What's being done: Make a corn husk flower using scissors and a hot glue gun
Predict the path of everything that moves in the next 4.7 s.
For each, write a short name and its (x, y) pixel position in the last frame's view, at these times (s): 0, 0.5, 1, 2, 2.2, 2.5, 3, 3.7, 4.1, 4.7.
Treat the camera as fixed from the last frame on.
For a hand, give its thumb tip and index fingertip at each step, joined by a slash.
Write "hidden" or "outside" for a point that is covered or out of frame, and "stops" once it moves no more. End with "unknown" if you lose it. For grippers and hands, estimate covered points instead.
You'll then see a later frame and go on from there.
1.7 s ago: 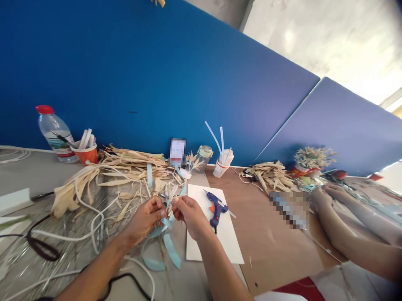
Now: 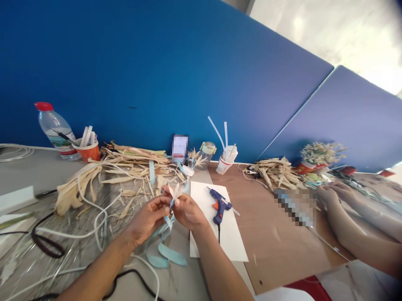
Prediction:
left hand: (171, 208)/(172, 204) (171, 202)/(169, 199) (171, 204)/(169, 200) (165, 203)/(162, 195) (165, 200)/(165, 192) (168, 202)/(169, 197) (172, 204)/(173, 200) (166, 202)/(168, 200) stops
right hand: (177, 202)/(169, 194) (168, 202)/(173, 199) (174, 198)/(173, 197) (176, 195)/(174, 197) (179, 193)/(177, 190) (175, 196)/(175, 198) (174, 199)/(173, 200) (186, 197)/(183, 190) (178, 202)/(173, 196) (169, 206)/(164, 207)

